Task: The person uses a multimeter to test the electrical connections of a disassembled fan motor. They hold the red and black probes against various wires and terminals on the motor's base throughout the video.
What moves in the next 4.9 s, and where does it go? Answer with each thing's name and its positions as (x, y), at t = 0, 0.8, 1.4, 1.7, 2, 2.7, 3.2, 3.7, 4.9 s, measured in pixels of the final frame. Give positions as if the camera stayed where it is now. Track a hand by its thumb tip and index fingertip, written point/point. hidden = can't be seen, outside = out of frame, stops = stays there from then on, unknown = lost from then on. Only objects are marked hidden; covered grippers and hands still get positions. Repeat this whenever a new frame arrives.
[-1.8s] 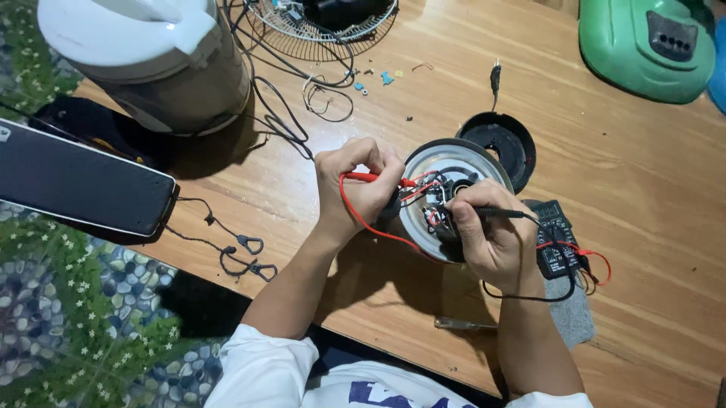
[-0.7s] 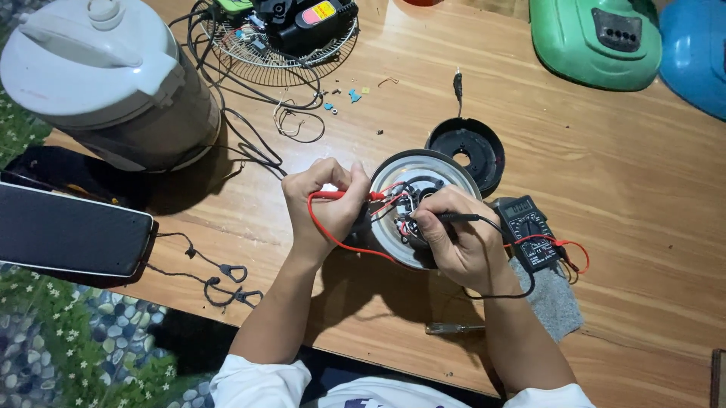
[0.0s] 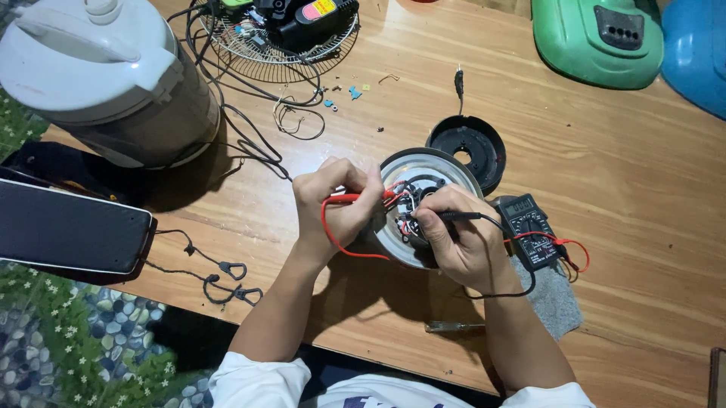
red multimeter probe: (356, 197) (347, 195) (344, 195) (343, 196) (344, 195) (342, 196) (341, 197) (339, 196) (365, 168)
left hand: (378, 167)/(362, 198) (359, 166)/(347, 199) (355, 167)/(344, 200) (355, 168)/(344, 201) (354, 167)/(345, 200) (354, 168)/(345, 200) (353, 169)/(342, 202) (348, 167)/(340, 201) (385, 155)/(368, 176)

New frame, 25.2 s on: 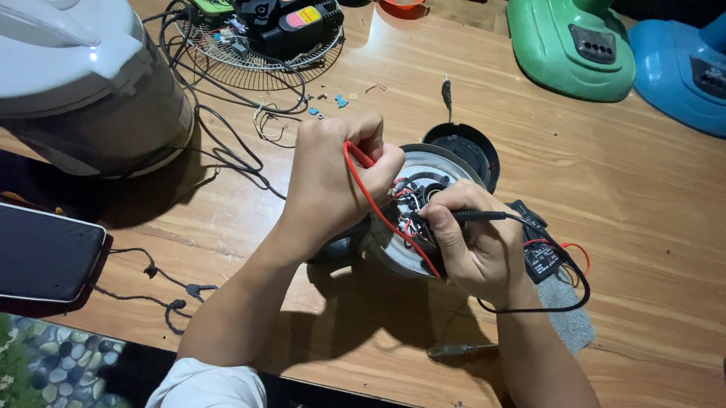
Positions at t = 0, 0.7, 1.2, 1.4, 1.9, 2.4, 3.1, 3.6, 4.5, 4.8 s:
red multimeter probe: (362, 156) (372, 160) (367, 157) (372, 161) (367, 157) (370, 159) (365, 157) (366, 156) (371, 163) (373, 166)
black multimeter probe: (468, 215) (472, 217) (468, 216) (469, 216) (472, 215) (472, 217) (472, 215) (474, 216) (516, 188) (488, 193)
left hand: (386, 149)/(374, 170) (393, 153)/(381, 171) (387, 148)/(376, 169) (393, 154)/(381, 172) (388, 150)/(377, 171) (390, 151)/(383, 172) (387, 149)/(379, 169) (389, 153)/(378, 170) (390, 158)/(384, 175) (393, 167)/(379, 183)
right hand: (434, 205)/(421, 213) (438, 204)/(424, 211) (433, 204)/(422, 212) (435, 206)/(422, 212) (438, 203)/(423, 210) (436, 205)/(422, 210) (439, 203)/(424, 210) (440, 203)/(426, 210) (497, 174)/(467, 190) (464, 180)/(444, 193)

